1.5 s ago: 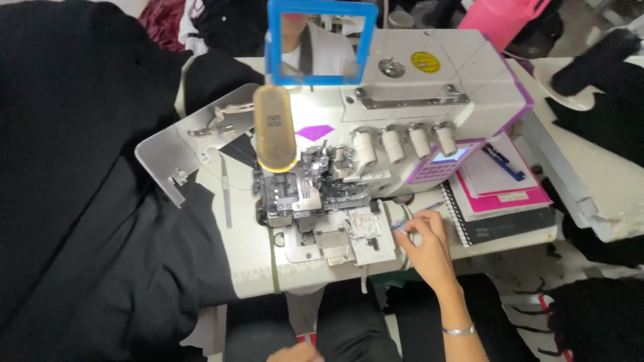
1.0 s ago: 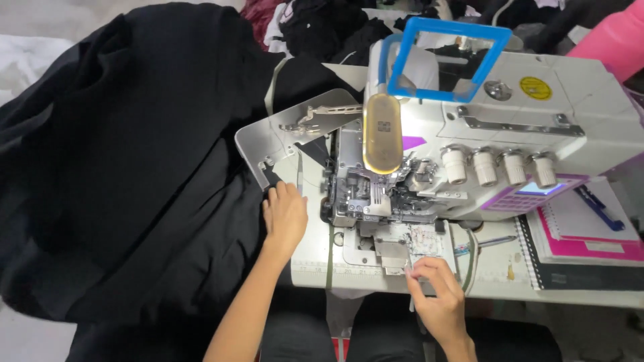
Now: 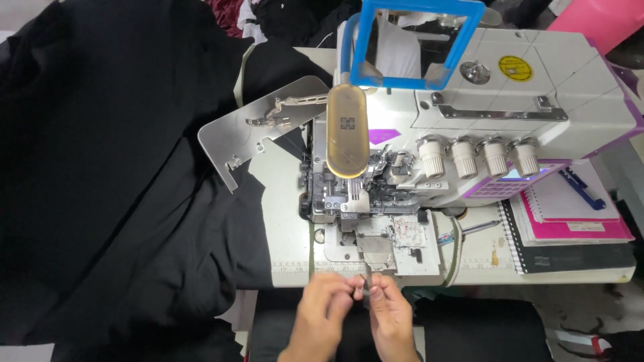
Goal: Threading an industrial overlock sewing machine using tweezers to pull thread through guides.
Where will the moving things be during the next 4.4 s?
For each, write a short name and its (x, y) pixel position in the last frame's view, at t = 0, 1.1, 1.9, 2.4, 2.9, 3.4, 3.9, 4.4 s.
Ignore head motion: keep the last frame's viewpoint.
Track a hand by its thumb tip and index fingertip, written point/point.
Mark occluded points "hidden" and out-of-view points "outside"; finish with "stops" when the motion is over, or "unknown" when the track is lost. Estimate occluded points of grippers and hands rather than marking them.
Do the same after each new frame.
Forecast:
metal tweezers: (366, 286) (408, 210) (392, 202) (376, 202) (376, 203) (411, 225) (393, 220) (415, 239)
left hand: (341, 292)/(343, 286) (294, 248)/(295, 239) (300, 248)/(305, 243) (332, 176)/(343, 178) (355, 161)/(354, 160) (346, 164)/(348, 162) (344, 164)/(345, 162) (317, 157)/(323, 160)
right hand: (371, 291)/(361, 292) (410, 220)/(410, 206) (399, 211)/(397, 212) (383, 207)/(382, 207) (379, 204)/(378, 204) (400, 225)/(402, 219) (395, 222)/(395, 220) (409, 237)/(403, 236)

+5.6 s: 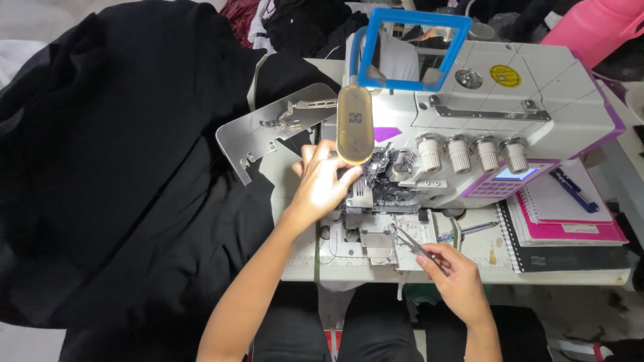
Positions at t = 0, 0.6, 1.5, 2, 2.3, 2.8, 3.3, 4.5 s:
metal tweezers: (419, 248) (421, 249) (421, 247) (422, 244) (428, 247) stops
thin black thread: hidden hidden hidden hidden (331, 186) (233, 187) (268, 186) (207, 178)
left hand: (358, 175)/(359, 169) (338, 180)/(338, 175) (325, 179)/(325, 173) (347, 184)/(349, 168) (318, 191)/(323, 199) (83, 200)/(83, 208) (186, 168)/(191, 171) (27, 187)/(35, 186)
right hand: (420, 261)/(417, 250) (420, 262)/(420, 251) (425, 263)/(423, 248) (427, 265)/(427, 248) (431, 269)/(432, 251) (431, 269)/(432, 253) (434, 267)/(434, 253) (432, 264)/(434, 249)

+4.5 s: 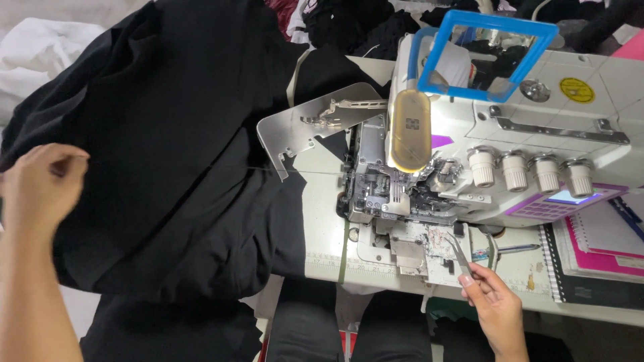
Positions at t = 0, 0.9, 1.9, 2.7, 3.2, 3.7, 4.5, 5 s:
metal tweezers: (463, 260) (532, 308) (438, 215) (432, 214) (433, 217) (443, 221) stops
thin black thread: (241, 168) (285, 181) (359, 173) (358, 177) (358, 180) (356, 181) (356, 184) (358, 188)
left hand: (81, 162)/(88, 162) (389, 183)/(369, 169) (356, 170)/(356, 171) (355, 176)/(355, 177) (354, 179)/(355, 181) (352, 178)/(353, 180) (352, 182)/(352, 184) (354, 185)/(354, 187)
right hand: (463, 281)/(466, 265) (500, 296)/(497, 290) (453, 225)/(450, 220) (447, 223)/(442, 221) (447, 225)/(445, 224) (454, 228)/(451, 227) stops

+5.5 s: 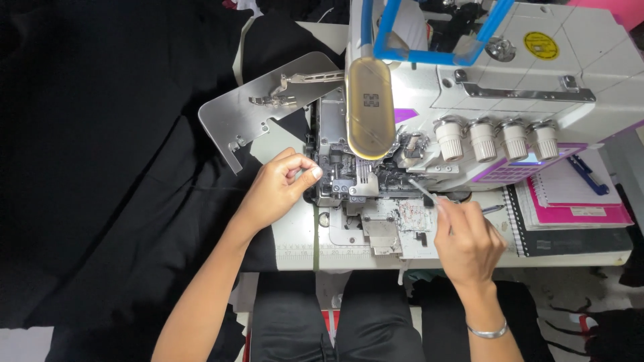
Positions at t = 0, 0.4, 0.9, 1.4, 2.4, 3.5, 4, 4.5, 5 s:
metal tweezers: (430, 195) (440, 202) (437, 201) (430, 195) (414, 197) (435, 220) (438, 219) (436, 224) (434, 218)
left hand: (318, 171)/(318, 173) (320, 173)/(320, 174) (320, 172)/(319, 174) (318, 172)/(318, 174) (320, 172)/(319, 174) (323, 171)/(323, 179) (323, 173)/(321, 176) (328, 175)/(327, 179) (329, 177)/(328, 183)
right hand: (438, 205)/(435, 206) (440, 207)/(443, 199) (438, 207)/(442, 200) (433, 204)/(435, 198) (417, 203)/(420, 198) (434, 225)/(438, 220) (438, 224)/(440, 221) (445, 231)/(443, 226) (444, 220)/(440, 215)

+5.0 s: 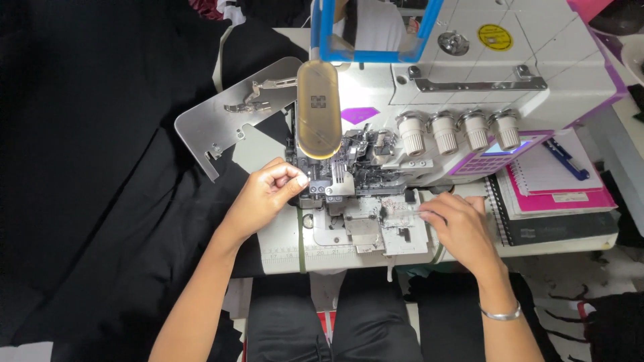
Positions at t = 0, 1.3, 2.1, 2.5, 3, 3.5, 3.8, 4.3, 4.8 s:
metal tweezers: (416, 213) (356, 220) (329, 225) (358, 245) (457, 261) (440, 257) (432, 255) (433, 256) (457, 243)
thin black thread: (308, 181) (310, 187) (291, 188) (286, 184) (240, 158) (237, 140) hidden hidden hidden
left hand: (305, 180)/(305, 186) (306, 185)/(305, 186) (285, 187)/(287, 197) (281, 186)/(285, 198) (195, 156)/(196, 154) (168, 133)/(165, 138) (270, 157)/(273, 147) (313, 158)/(307, 151) (299, 159)/(305, 163)
right hand: (425, 215)/(421, 211) (368, 215)/(364, 216) (355, 224)/(345, 228) (402, 257)/(375, 247) (444, 263)/(449, 264) (425, 263)/(423, 261) (415, 262)/(419, 257) (413, 265)/(409, 266) (440, 257)/(442, 250)

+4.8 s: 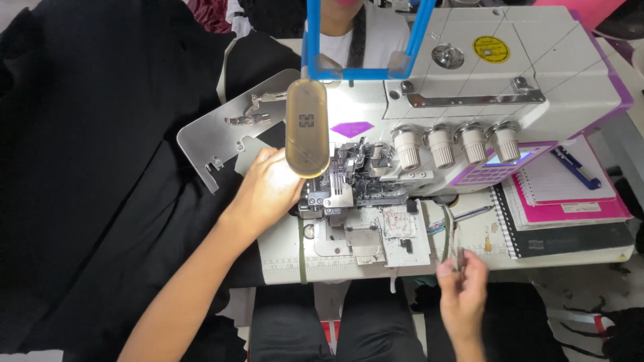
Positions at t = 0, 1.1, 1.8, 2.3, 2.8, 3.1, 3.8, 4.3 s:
metal tweezers: (458, 251) (408, 224) (392, 206) (387, 208) (418, 242) (351, 268) (347, 247) (443, 279)
thin black thread: hidden hidden (292, 180) (291, 180) (290, 180) (291, 183) (289, 187) (277, 168)
left hand: (295, 168)/(301, 172) (295, 177)/(293, 178) (289, 179)/(290, 179) (286, 180)/(288, 180) (282, 180)/(282, 186) (284, 183)/(284, 191) (283, 191)/(282, 196) (266, 169)/(260, 177)
right hand: (441, 266)/(443, 259) (414, 230)/(415, 227) (403, 216)/(404, 214) (394, 216)/(396, 216) (407, 239)/(408, 239) (360, 284)/(358, 271) (368, 291)/(358, 259) (415, 274)/(409, 271)

